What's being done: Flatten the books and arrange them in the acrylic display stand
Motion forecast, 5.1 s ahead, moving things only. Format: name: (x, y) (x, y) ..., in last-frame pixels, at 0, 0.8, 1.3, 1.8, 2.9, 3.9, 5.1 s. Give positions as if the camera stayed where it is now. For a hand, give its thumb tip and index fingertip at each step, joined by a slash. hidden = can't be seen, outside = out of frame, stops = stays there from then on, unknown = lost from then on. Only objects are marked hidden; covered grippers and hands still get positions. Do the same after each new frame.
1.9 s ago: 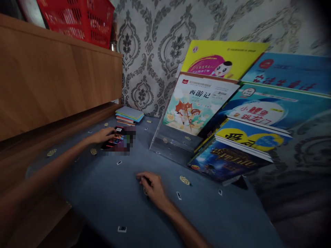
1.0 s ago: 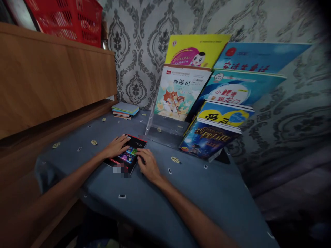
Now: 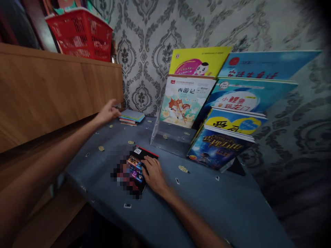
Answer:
red and black book with a mask on the cover: (136, 169) (134, 170) (135, 169) (135, 170) (149, 173) stops
left hand: (118, 110)/(117, 101) (137, 149)/(141, 148) (138, 148)/(142, 148) (138, 148)/(142, 148) (150, 149)/(153, 152) (153, 153)/(154, 153) (152, 151)/(153, 153)
right hand: (143, 166)/(139, 161) (149, 164)/(148, 157) (149, 164)/(150, 156) (150, 164)/(150, 156) (167, 169)/(165, 161) (180, 168)/(179, 162) (157, 168)/(155, 160)

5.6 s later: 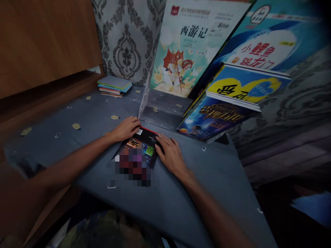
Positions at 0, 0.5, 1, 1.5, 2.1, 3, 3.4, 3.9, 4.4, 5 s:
left hand: (139, 128)/(141, 128) (132, 125)/(139, 127) (133, 125)/(139, 129) (140, 131)/(148, 133) (150, 133)/(161, 136) (140, 166)/(152, 169) (142, 184)/(151, 177) (143, 183)/(152, 174) (135, 132)/(137, 128) (132, 127)/(134, 123)
right hand: (156, 145)/(153, 137) (157, 145)/(153, 138) (157, 144)/(154, 138) (160, 144)/(156, 139) (166, 143)/(162, 132) (166, 144)/(160, 133) (161, 144)/(157, 137) (153, 148)/(148, 143) (152, 150)/(150, 142) (151, 151)/(148, 139)

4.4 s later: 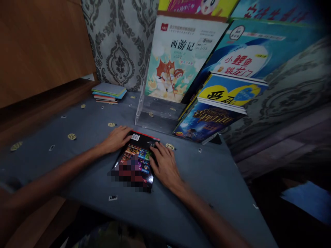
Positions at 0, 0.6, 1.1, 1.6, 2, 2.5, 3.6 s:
red and black book with a mask on the cover: (137, 158) (135, 157) (135, 154) (145, 129) (134, 158) stops
left hand: (133, 139)/(135, 134) (130, 134)/(131, 130) (133, 141)/(137, 129) (131, 125)/(135, 109) (121, 162)/(134, 155) (128, 138)/(136, 137) (133, 136)/(132, 132)
right hand: (151, 156)/(149, 148) (150, 157)/(146, 145) (150, 155)/(154, 140) (155, 149)/(152, 146) (157, 153)/(149, 149) (138, 150)/(131, 144) (154, 148)/(152, 143)

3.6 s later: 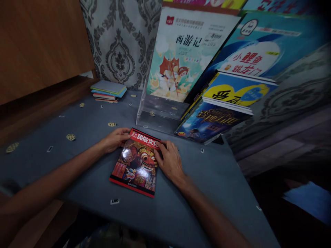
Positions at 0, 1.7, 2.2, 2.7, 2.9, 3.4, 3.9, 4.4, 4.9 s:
right hand: (156, 149)/(154, 144) (158, 148)/(154, 142) (160, 148)/(154, 143) (160, 148)/(154, 144) (160, 150)/(153, 145) (154, 147)/(150, 139) (158, 146)/(152, 140) (160, 145)/(154, 139) (166, 145)/(159, 137)

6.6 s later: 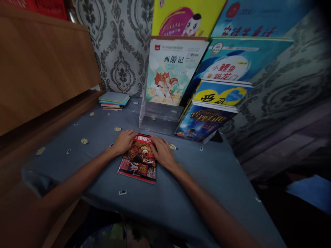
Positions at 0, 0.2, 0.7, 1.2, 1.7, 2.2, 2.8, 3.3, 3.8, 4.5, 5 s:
red and black book with a mask on the cover: (139, 157) (141, 155) (141, 155) (140, 154) (142, 155) (142, 148) stops
left hand: (132, 138)/(138, 135) (132, 138)/(138, 135) (149, 144)/(156, 142) (152, 149)/(158, 148) (147, 186)/(161, 162) (148, 172)/(159, 154) (149, 170)/(157, 156) (148, 168)/(154, 165) (139, 171)/(147, 169) (118, 164)/(127, 162) (119, 164)/(127, 162)
right hand: (151, 144)/(148, 139) (158, 145)/(154, 139) (162, 144)/(156, 138) (159, 144)/(154, 138) (159, 145)/(155, 138) (160, 144)/(154, 138) (158, 145)/(152, 140) (152, 149)/(152, 139) (150, 154)/(152, 139) (150, 154)/(152, 140) (122, 176)/(123, 152)

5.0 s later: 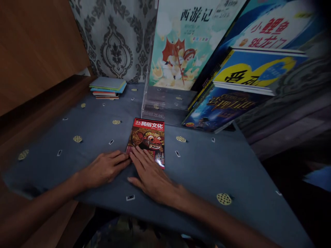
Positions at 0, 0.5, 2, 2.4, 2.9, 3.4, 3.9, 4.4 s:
red and black book with a mask on the cover: (146, 142) (147, 142) (146, 143) (147, 142) (144, 144) (139, 146) stops
left hand: (122, 166)/(132, 162) (125, 163)/(131, 163) (135, 126)/(138, 124) (135, 126)/(139, 123) (133, 126)/(138, 123) stops
right hand: (127, 180)/(126, 151) (153, 152)/(149, 138) (160, 135)/(159, 125) (160, 148)/(161, 132) (164, 149)/(160, 135) (163, 152)/(155, 141) (161, 137)/(156, 129) (166, 136)/(160, 129)

